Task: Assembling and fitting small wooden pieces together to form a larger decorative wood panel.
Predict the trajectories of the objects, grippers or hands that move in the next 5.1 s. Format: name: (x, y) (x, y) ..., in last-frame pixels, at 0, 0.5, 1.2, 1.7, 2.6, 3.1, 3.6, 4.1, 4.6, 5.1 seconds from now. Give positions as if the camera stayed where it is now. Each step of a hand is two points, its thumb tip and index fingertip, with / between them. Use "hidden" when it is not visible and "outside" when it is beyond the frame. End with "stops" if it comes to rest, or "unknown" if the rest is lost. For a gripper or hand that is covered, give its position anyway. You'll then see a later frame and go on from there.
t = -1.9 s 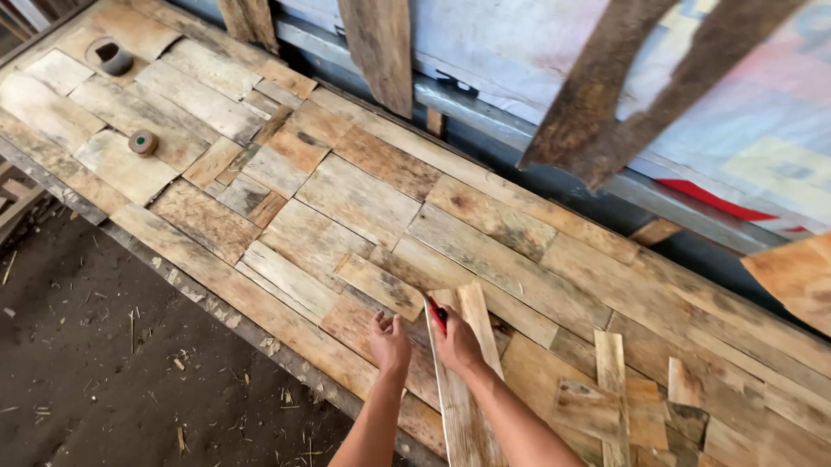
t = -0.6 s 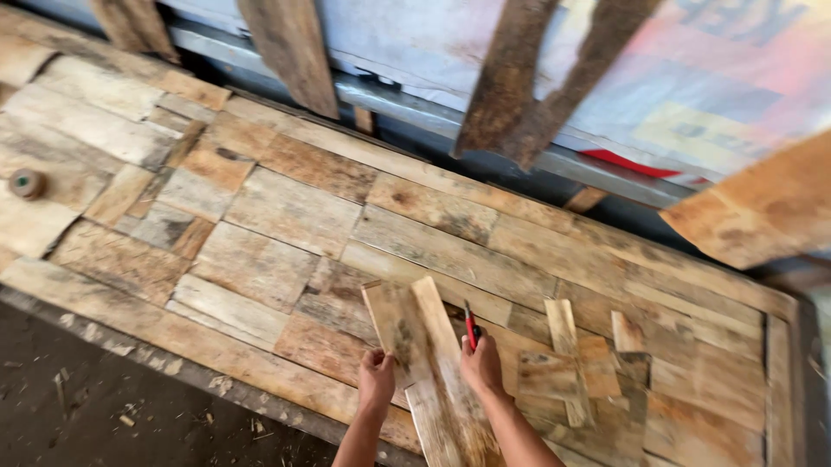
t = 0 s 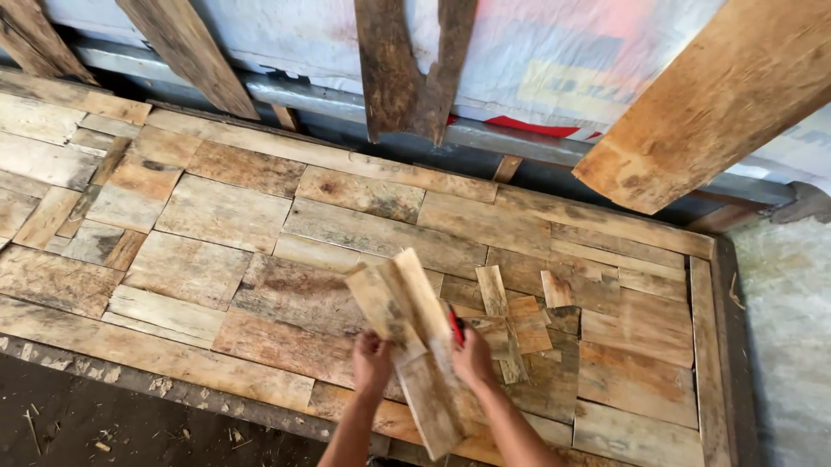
red utility knife: (456, 327) (546, 364) (435, 377) (302, 371) (207, 282) (156, 221) (77, 186) (28, 199) (13, 203) (35, 179)
bunch of pale veneer offcuts: (413, 348) (512, 384) (494, 345) (494, 345) hidden hidden hidden hidden hidden hidden
left hand: (390, 338)/(386, 333) (477, 371)/(461, 358) (397, 389)/(395, 395) (265, 386)/(264, 370) (161, 298)/(158, 287) (112, 245)/(118, 230) (38, 208)/(54, 203) outside outside outside
right hand: (453, 334)/(454, 322) (538, 370)/(547, 368) (427, 389)/(438, 375) (290, 385)/(305, 380) (196, 298)/(216, 288) (147, 236)/(167, 232) (63, 200)/(90, 197) (13, 208)/(37, 214) outside/(23, 220) (30, 188)/(49, 188)

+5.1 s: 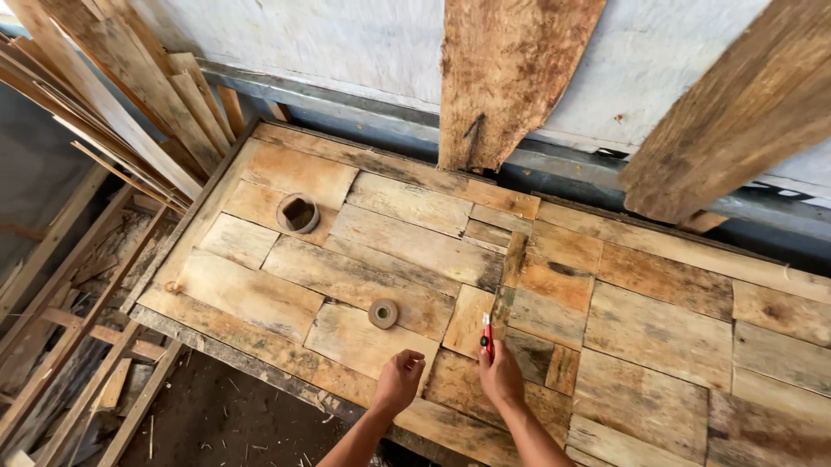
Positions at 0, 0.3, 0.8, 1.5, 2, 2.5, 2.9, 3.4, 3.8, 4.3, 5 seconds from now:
red utility knife: (487, 339) (483, 321) (466, 310) (469, 322) stops
roll of brown tape: (383, 313) (384, 303) (379, 290) stops
left hand: (422, 361)/(420, 359) (382, 325)/(378, 308) (355, 294)/(359, 258) (353, 279)/(362, 261) (350, 267)/(361, 243) (352, 264)/(356, 235) (349, 266)/(356, 234) (349, 264)/(356, 234) (345, 261)/(357, 233) (349, 262)/(359, 232) (436, 322)/(440, 288)
right hand: (482, 347)/(488, 344) (480, 332)/(501, 314) (430, 317)/(451, 296) (413, 303)/(426, 277) (408, 297)/(424, 274) (406, 291)/(421, 270) (403, 272)/(413, 251) (397, 267)/(413, 249) (395, 264)/(411, 248) (400, 268)/(413, 250) (470, 335)/(477, 319)

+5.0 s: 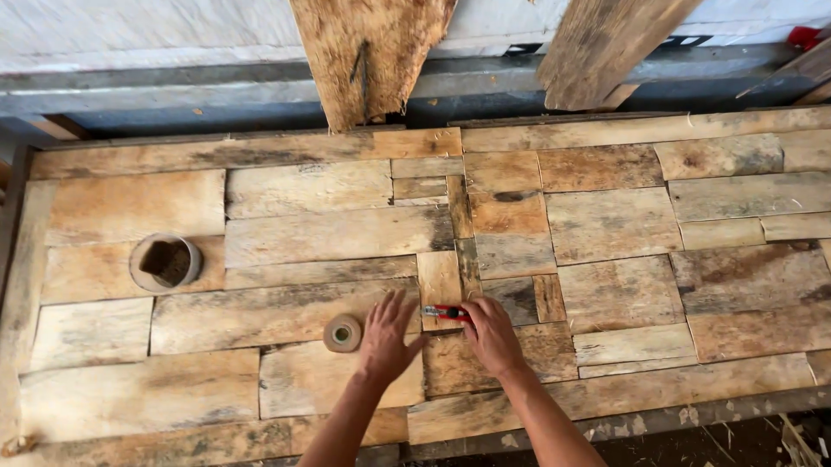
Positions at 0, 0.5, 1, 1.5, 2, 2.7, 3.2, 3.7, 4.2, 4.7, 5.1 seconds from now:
red utility knife: (453, 313) (497, 309) (496, 313) (489, 318) stops
short strip of brown tape: (18, 445) (18, 445) (18, 445) (18, 445) (18, 445) hidden hidden hidden hidden (1, 385) (34, 346)
left hand: (426, 331)/(412, 293) (450, 380)/(432, 304) (455, 398)/(450, 321) (435, 356)/(426, 323) (329, 349)/(327, 340) (181, 393)/(179, 374) (198, 408)/(192, 373) (176, 407)/(175, 376) (22, 445)/(10, 421) (30, 380)/(30, 383) (53, 338)/(54, 341)
right hand: (465, 324)/(464, 304) (501, 322)/(507, 306) (501, 327)/(508, 312) (490, 332)/(508, 307) (379, 351)/(385, 348) (227, 393)/(229, 365) (225, 413)/(236, 381) (208, 409)/(229, 389) (90, 402)/(105, 401) outside/(21, 366) (38, 348)/(48, 343)

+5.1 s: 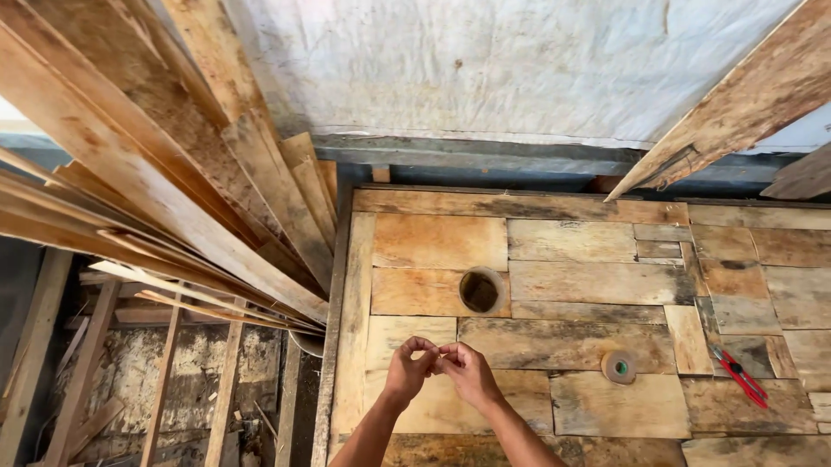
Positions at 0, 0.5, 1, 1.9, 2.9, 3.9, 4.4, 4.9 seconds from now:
short strip of brown tape: (438, 357) (465, 338) (480, 315) (484, 295) (483, 299) (421, 300) (480, 285) (496, 281)
left hand: (435, 351)/(434, 354) (465, 346)/(460, 336) (471, 323)/(464, 332) (475, 303)/(465, 318) (475, 306)/(468, 316) (421, 301)/(425, 302) (468, 304)/(466, 310) (476, 295)/(473, 291)
right hand: (438, 359)/(436, 355) (471, 335)/(469, 340) (490, 307)/(490, 310) (482, 293)/(512, 275) (501, 280)/(509, 284) (425, 292)/(423, 293) (481, 285)/(481, 282) (503, 278)/(504, 281)

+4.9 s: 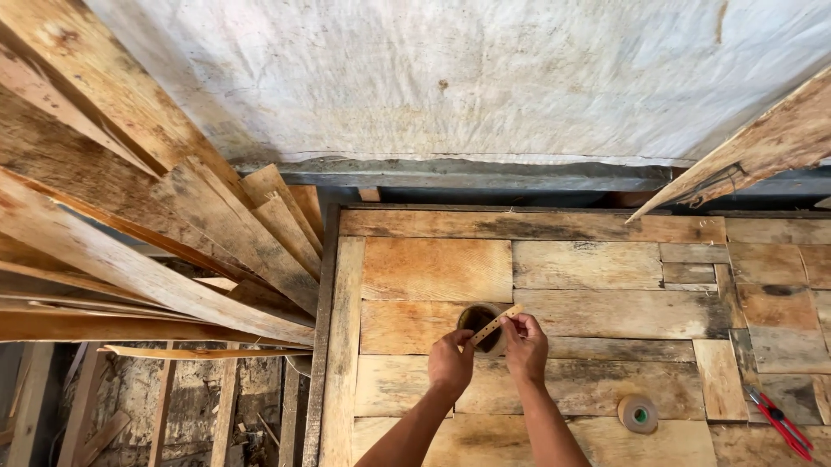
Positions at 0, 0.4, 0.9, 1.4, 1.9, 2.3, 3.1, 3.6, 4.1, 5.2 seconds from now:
short strip of brown tape: (495, 324) (499, 324) (499, 328) (496, 328) (499, 324) (491, 321) (473, 354) (463, 357) (464, 364) (407, 318)
left hand: (472, 340)/(470, 334) (475, 336)/(476, 340) (469, 335)/(467, 332) (463, 339)/(463, 330) (476, 334)/(464, 329) (474, 348)/(465, 335) (458, 378)/(456, 366) (449, 371)/(455, 363) (451, 392)/(461, 381) (397, 352)/(403, 343)
right hand: (504, 317)/(506, 320) (511, 314)/(514, 317) (482, 331)/(512, 313) (478, 335)/(529, 317) (479, 331)/(529, 320) (483, 328)/(529, 320) (482, 329)/(530, 321) (514, 332)/(518, 338) (482, 342)/(485, 337) (416, 284)/(416, 285)

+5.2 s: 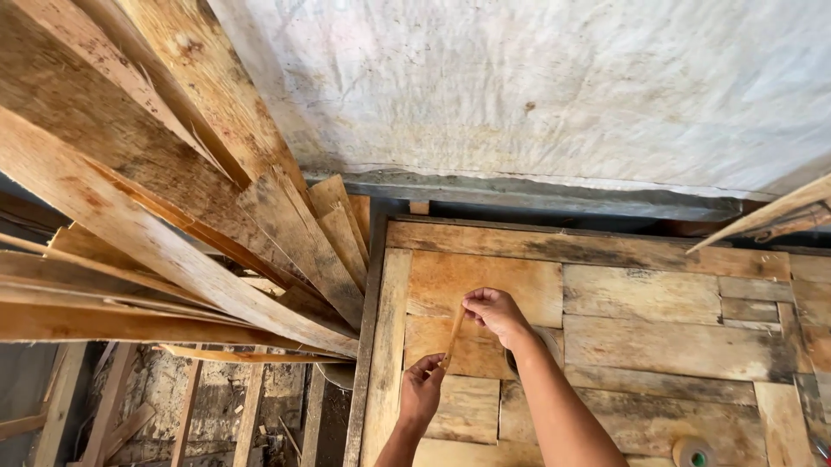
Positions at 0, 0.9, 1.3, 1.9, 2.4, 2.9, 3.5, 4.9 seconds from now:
short strip of brown tape: (454, 335) (434, 299) (433, 301) (432, 299) (426, 292) (417, 290) (416, 283) (414, 275)
left hand: (443, 369)/(448, 360) (425, 330)/(425, 330) (421, 328)/(423, 329) (418, 330)/(419, 330) (416, 325)/(410, 315) (414, 318)/(413, 314) (411, 311)/(415, 315) (411, 301)/(410, 301)
right hand: (466, 301)/(465, 302) (433, 278)/(436, 279) (434, 278)/(436, 280) (433, 276)/(436, 278) (429, 272)/(432, 273) (420, 265)/(423, 265) (417, 251)/(421, 255) (416, 245)/(421, 247)

